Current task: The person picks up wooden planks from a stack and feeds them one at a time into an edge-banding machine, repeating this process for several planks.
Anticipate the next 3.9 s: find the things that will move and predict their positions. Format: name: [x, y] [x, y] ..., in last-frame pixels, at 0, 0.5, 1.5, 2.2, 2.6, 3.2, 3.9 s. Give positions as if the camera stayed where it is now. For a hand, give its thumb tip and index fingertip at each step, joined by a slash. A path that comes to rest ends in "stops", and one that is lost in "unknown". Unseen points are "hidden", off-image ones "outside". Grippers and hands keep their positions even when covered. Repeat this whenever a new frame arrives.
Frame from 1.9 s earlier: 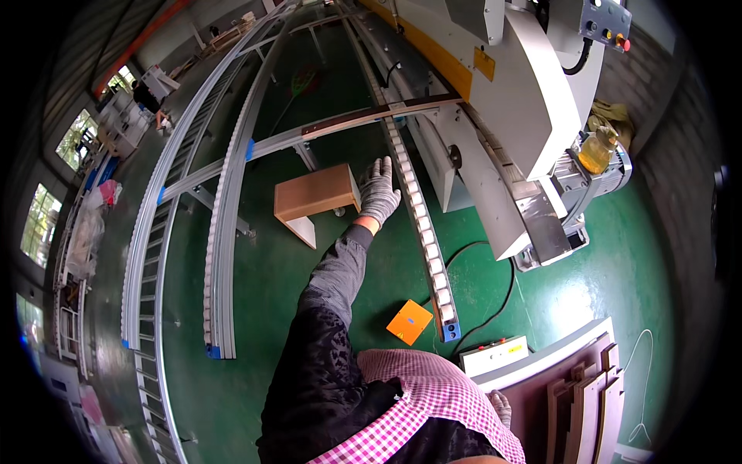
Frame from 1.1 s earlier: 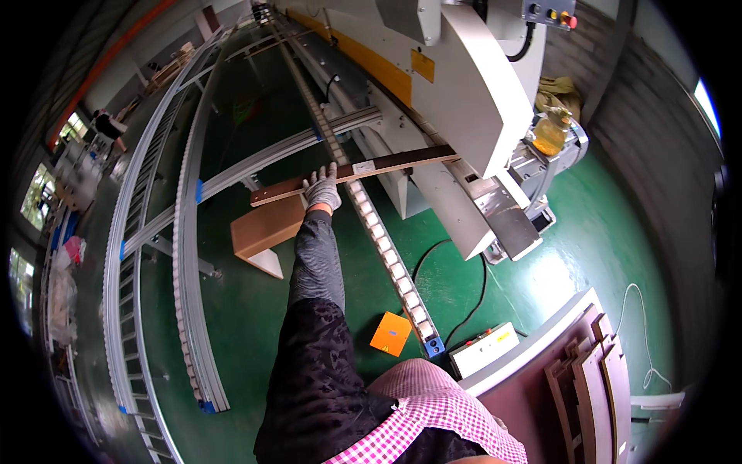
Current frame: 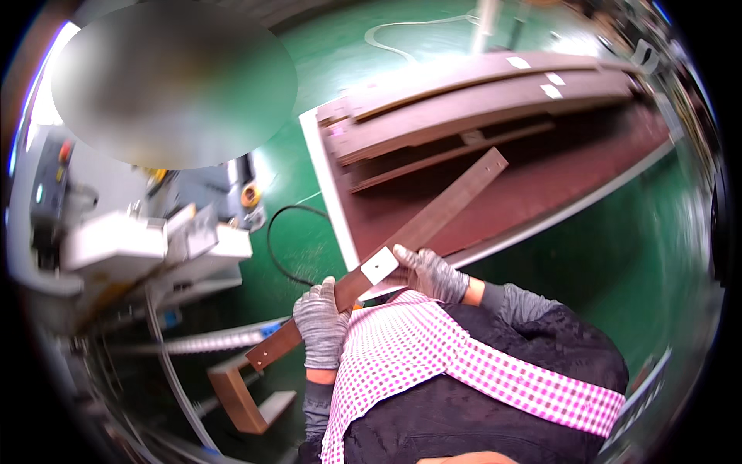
brown wooden plank: [383, 262] [467, 149] [429, 155] stops
brown wooden plank: [133, 386] [133, 386] [133, 386] [133, 386] [133, 386] [133, 386] [169, 365]
left hand: [347, 305]/[329, 283] [373, 207]/[359, 181] [353, 278]/[342, 270] [245, 373]/[239, 371] [211, 366]/[196, 375] [195, 362]/[174, 372] [188, 367]/[169, 364]
right hand: [401, 244]/[384, 256] [483, 139]/[477, 142] [446, 217]/[443, 216] [367, 262]/[364, 258] [355, 258]/[355, 255] [354, 260]/[353, 258] [350, 270]/[349, 267]

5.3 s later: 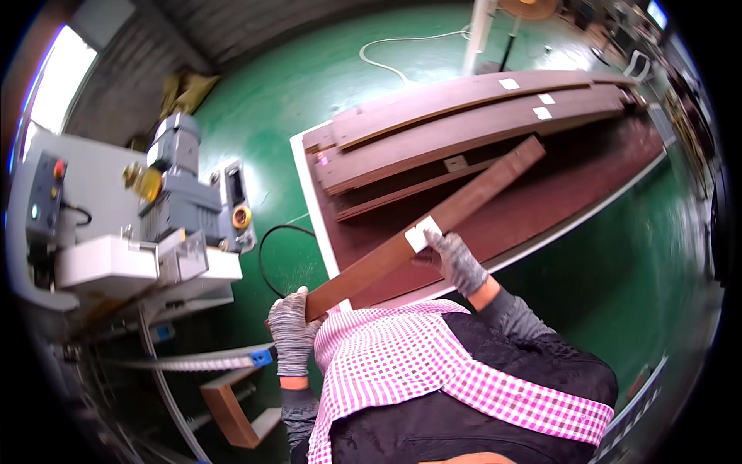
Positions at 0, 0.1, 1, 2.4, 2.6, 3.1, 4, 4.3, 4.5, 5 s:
brown wooden plank: [424, 233] [452, 201] [443, 178] [322, 266] stops
brown wooden plank: hidden hidden hidden [124, 423] [124, 423] [124, 423] [157, 367] [182, 370] [215, 387] [370, 280]
left hand: [330, 314]/[309, 285] [331, 299]/[313, 269] [354, 220]/[326, 207] [220, 390]/[210, 385] [198, 382]/[182, 385] [180, 380]/[158, 385] [184, 376]/[166, 371] [217, 384]/[202, 383] [257, 408]/[239, 410] [336, 327]/[315, 299]
right hand: [432, 231]/[421, 234] [446, 202]/[436, 207] [459, 168]/[459, 172] [361, 277]/[361, 275] [350, 289]/[349, 290] [332, 297]/[333, 297] [386, 303]/[389, 303] [382, 306]/[383, 303] [351, 310]/[351, 306] [390, 262]/[375, 268]

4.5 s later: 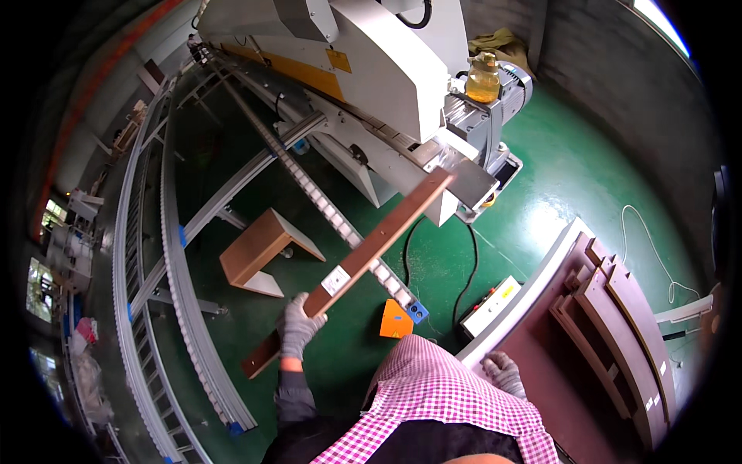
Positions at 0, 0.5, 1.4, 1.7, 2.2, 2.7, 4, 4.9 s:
brown wooden plank: [345, 273] [583, 398] [605, 371] [595, 355] stops
brown wooden plank: hidden hidden hidden hidden [238, 153] [238, 153] [238, 153] [313, 201]
left hand: [325, 313]/[307, 292] [499, 377]/[523, 350] [558, 328]/[573, 303] [532, 343]/[536, 317] [456, 354]/[449, 336] [430, 347]/[424, 333] [293, 213]/[273, 188] [311, 233]/[297, 215]
right hand: [486, 364]/[486, 359] [569, 387]/[555, 377] [605, 371]/[598, 372] [605, 367]/[597, 364] [618, 357]/[612, 352] [620, 345]/[600, 347] [513, 355]/[506, 346] [505, 380]/[503, 371]

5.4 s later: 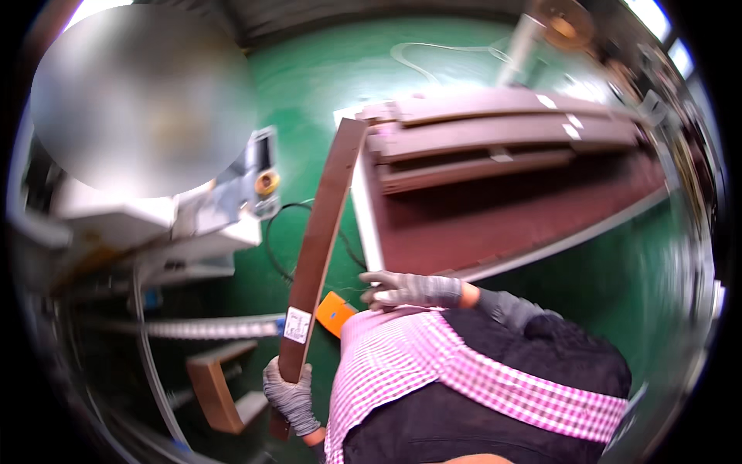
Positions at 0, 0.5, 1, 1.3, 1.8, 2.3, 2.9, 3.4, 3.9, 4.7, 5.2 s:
brown wooden plank: [308, 278] [497, 173] [487, 160] [467, 157] stops
brown wooden plank: hidden hidden hidden hidden [96, 380] [96, 380] [96, 380] [96, 380] [96, 380] [151, 343] [199, 381]
left hand: [309, 365]/[283, 357] [395, 225]/[387, 190] [401, 179]/[381, 152] [372, 226]/[344, 210] [265, 337]/[240, 343] [217, 374]/[195, 385] [192, 362]/[166, 368] [186, 352]/[159, 357] [176, 345]/[150, 346] [184, 341]/[168, 336] [291, 368]/[265, 363]
right hand: [380, 294]/[367, 281] [504, 169]/[498, 171] [502, 150]/[492, 163] [486, 185]/[480, 191] [435, 232]/[434, 235] [380, 266]/[381, 267] [368, 263]/[370, 263] [371, 261]/[376, 260] [384, 268]/[385, 270] [419, 274]/[420, 275] [369, 276]/[361, 270]

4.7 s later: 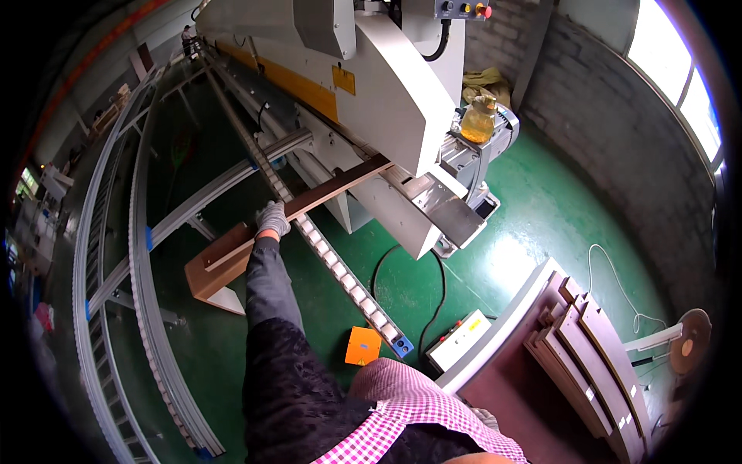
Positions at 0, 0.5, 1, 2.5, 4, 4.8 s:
brown wooden plank: [294, 208] [427, 357] [604, 428] [596, 390] [625, 459] hidden
left hand: [286, 227]/[280, 206] [361, 371]/[350, 344] [476, 387]/[501, 365] [526, 309]/[526, 323] [610, 438]/[602, 435] [587, 441]/[578, 442]
right hand: [476, 408]/[472, 408] [490, 387]/[480, 375] [559, 412]/[549, 407] [586, 395]/[571, 406] outside/[610, 462] [598, 463]/[593, 455]

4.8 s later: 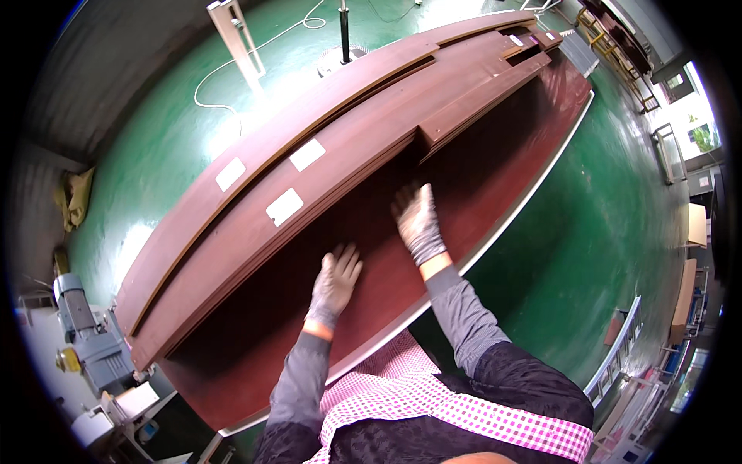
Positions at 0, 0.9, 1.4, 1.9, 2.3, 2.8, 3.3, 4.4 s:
brown wooden plank: hidden hidden outside outside outside outside [180, 461] [239, 293]
left hand: [323, 258]/[341, 245] outside outside outside outside outside outside [204, 400]/[186, 391]
right hand: [427, 186]/[410, 181] [185, 396]/[185, 390] [192, 422]/[196, 417] [215, 421]/[221, 421] [202, 424]/[208, 421] [187, 462]/[192, 461] [177, 453]/[181, 453] [263, 377]/[263, 368]

